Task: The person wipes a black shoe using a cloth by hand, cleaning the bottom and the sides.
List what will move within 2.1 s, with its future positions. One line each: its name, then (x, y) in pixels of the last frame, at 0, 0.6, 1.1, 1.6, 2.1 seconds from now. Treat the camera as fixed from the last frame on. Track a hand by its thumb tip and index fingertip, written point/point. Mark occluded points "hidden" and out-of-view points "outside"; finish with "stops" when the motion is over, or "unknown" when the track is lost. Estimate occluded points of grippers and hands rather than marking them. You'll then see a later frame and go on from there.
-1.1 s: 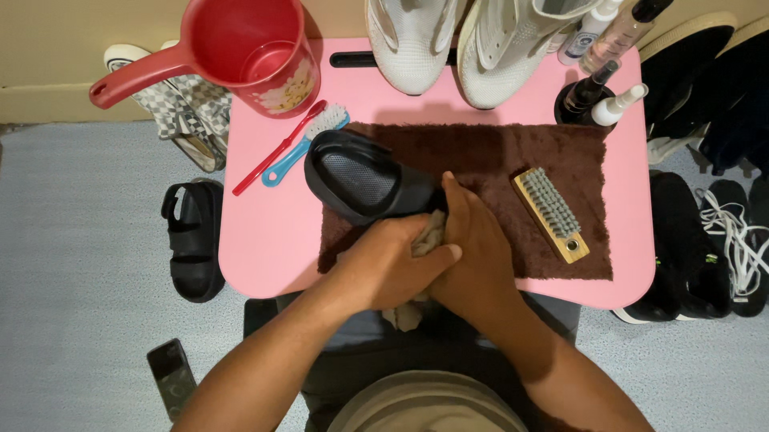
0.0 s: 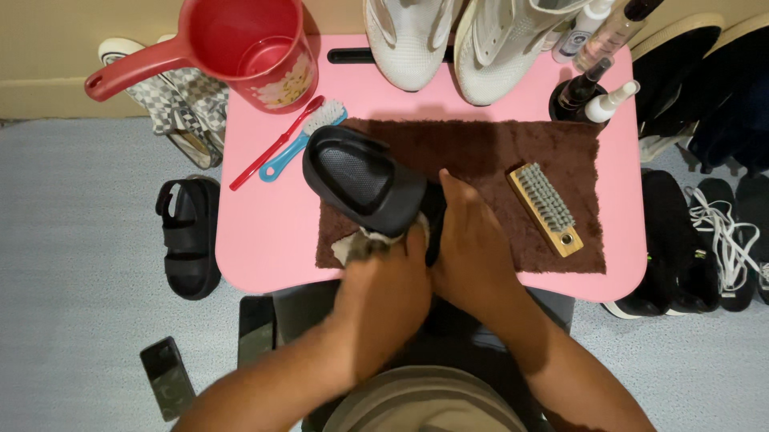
beige cloth: (364, 246) (352, 314) (385, 248) (395, 256) (400, 265)
left hand: (406, 265)/(412, 232) (321, 316)/(327, 276) (386, 286)/(400, 244) (414, 263)/(414, 234) (422, 268)/(423, 252)
right hand: (424, 238)/(447, 174) (401, 263)/(441, 176) (402, 267)/(435, 179) (417, 268)/(430, 175) (412, 259)/(438, 189)

